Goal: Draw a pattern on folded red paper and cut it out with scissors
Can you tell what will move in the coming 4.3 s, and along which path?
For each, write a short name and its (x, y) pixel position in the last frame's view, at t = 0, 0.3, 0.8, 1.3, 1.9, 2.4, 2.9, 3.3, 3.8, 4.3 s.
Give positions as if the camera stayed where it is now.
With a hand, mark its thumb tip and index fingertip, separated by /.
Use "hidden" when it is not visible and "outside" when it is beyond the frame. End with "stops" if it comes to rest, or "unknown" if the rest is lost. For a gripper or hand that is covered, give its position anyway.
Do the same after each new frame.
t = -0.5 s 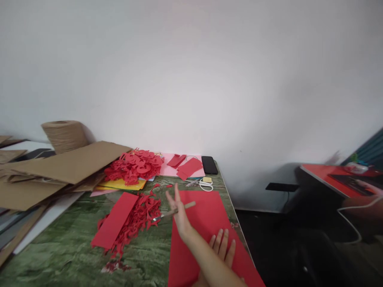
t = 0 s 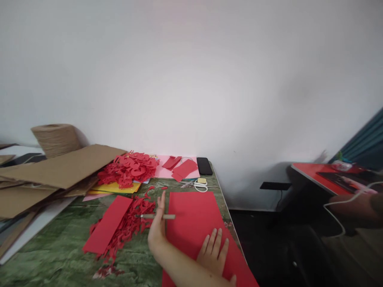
tan pen: (158, 216) (173, 213) (259, 221) (252, 217) (228, 203) (220, 200) (231, 202) (226, 200) (239, 204) (237, 199)
red paper sheet: (197, 232) (197, 232) (199, 230) (206, 223) (201, 221) (200, 219) (201, 218) (201, 219) (200, 218) (196, 216)
left hand: (232, 269)/(233, 240) (232, 272)/(231, 237) (226, 257)/(223, 220) (232, 247)/(228, 213) (212, 219)/(209, 203) (202, 209)/(207, 203) (203, 208)/(207, 202) (203, 208)/(208, 202) (203, 208)/(207, 203) (215, 222)/(215, 215)
right hand: (162, 205)/(164, 194) (177, 201)/(173, 190) (254, 210)/(243, 203) (248, 208)/(240, 203) (216, 193)/(219, 200) (210, 193)/(213, 201) (222, 193)/(225, 202) (216, 194)/(219, 202) (229, 192)/(229, 200) (235, 189)/(228, 196)

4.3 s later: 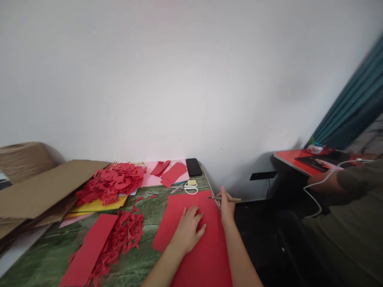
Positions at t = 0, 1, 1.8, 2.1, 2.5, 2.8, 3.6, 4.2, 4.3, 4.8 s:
tan pen: (225, 199) (213, 207) (211, 204) (211, 202) (210, 203) (210, 201) stops
red paper sheet: (186, 223) (189, 226) (189, 227) (190, 226) (190, 226) (190, 226) (192, 229) stops
left hand: (205, 226)/(206, 218) (204, 239)/(196, 202) (204, 239)/(195, 202) (205, 240)/(196, 203) (205, 239)/(190, 199) (204, 241)/(192, 199) (206, 245)/(197, 202) unknown
right hand: (222, 188)/(217, 196) (204, 196)/(208, 210) (205, 192)/(207, 206) (207, 191)/(207, 204) (205, 190)/(206, 205) (206, 190)/(205, 202) (209, 188)/(207, 201) stops

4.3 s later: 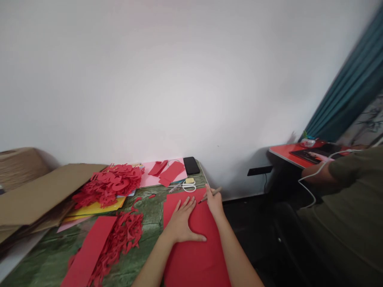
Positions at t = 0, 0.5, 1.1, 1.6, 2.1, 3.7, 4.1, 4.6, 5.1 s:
red paper sheet: (191, 227) (192, 227) (194, 228) (193, 229) (181, 223) (178, 220) stops
left hand: (205, 244)/(198, 201) (205, 245)/(200, 203) (207, 252)/(203, 207) (207, 249)/(202, 206) (187, 208)/(179, 195) (180, 206)/(173, 195) (178, 204)/(170, 194) unknown
right hand: (206, 185)/(205, 197) (207, 185)/(205, 196) (212, 184)/(209, 197) (212, 184)/(209, 194) (201, 189)/(203, 202) stops

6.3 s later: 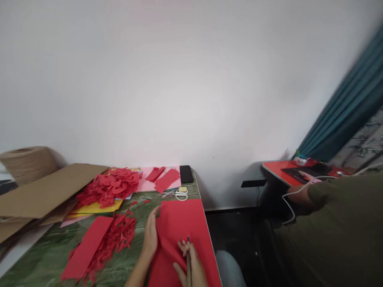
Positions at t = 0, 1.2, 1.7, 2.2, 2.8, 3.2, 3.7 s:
tan pen: (189, 261) (235, 262) (236, 267) (238, 272) (229, 242) (229, 253) (229, 258)
red paper sheet: (183, 234) (190, 243) (188, 245) (189, 244) (190, 246) (187, 247) (186, 247)
left hand: (154, 216)/(159, 208) (175, 230)/(179, 216) (176, 226)/(179, 213) (176, 227)/(179, 214) (174, 229)/(181, 214) stops
right hand: (176, 264)/(181, 248) (223, 252)/(229, 256) unknown

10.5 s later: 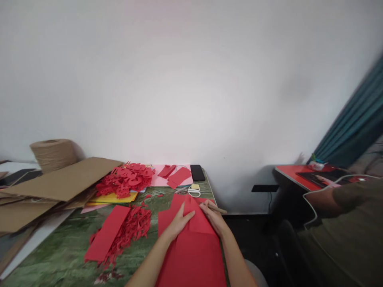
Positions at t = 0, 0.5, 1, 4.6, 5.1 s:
left hand: (194, 211)/(190, 200) (193, 208)/(189, 205) (195, 211)/(193, 215) (197, 216)/(201, 221) (198, 219)/(199, 224)

